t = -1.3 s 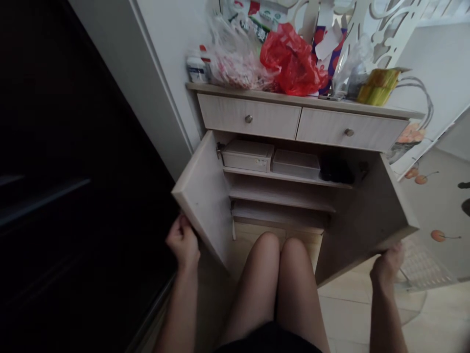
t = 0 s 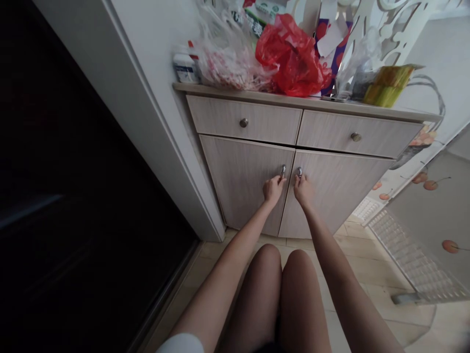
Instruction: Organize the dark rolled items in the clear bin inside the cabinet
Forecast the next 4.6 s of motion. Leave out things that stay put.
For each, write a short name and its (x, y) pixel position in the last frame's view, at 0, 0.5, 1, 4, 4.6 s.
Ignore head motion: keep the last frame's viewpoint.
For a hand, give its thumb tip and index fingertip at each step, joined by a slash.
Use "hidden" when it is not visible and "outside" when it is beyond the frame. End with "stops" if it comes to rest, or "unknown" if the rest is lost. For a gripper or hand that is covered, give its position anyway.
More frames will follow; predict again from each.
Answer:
left hand: (285, 179)/(283, 181) (285, 175)/(284, 177) (286, 175)/(284, 177) (282, 166)/(281, 180) (280, 183)/(281, 184)
right hand: (296, 175)/(296, 177) (295, 171)/(296, 175) (295, 170)/(295, 174) (304, 170)/(302, 178) (300, 184)/(299, 187)

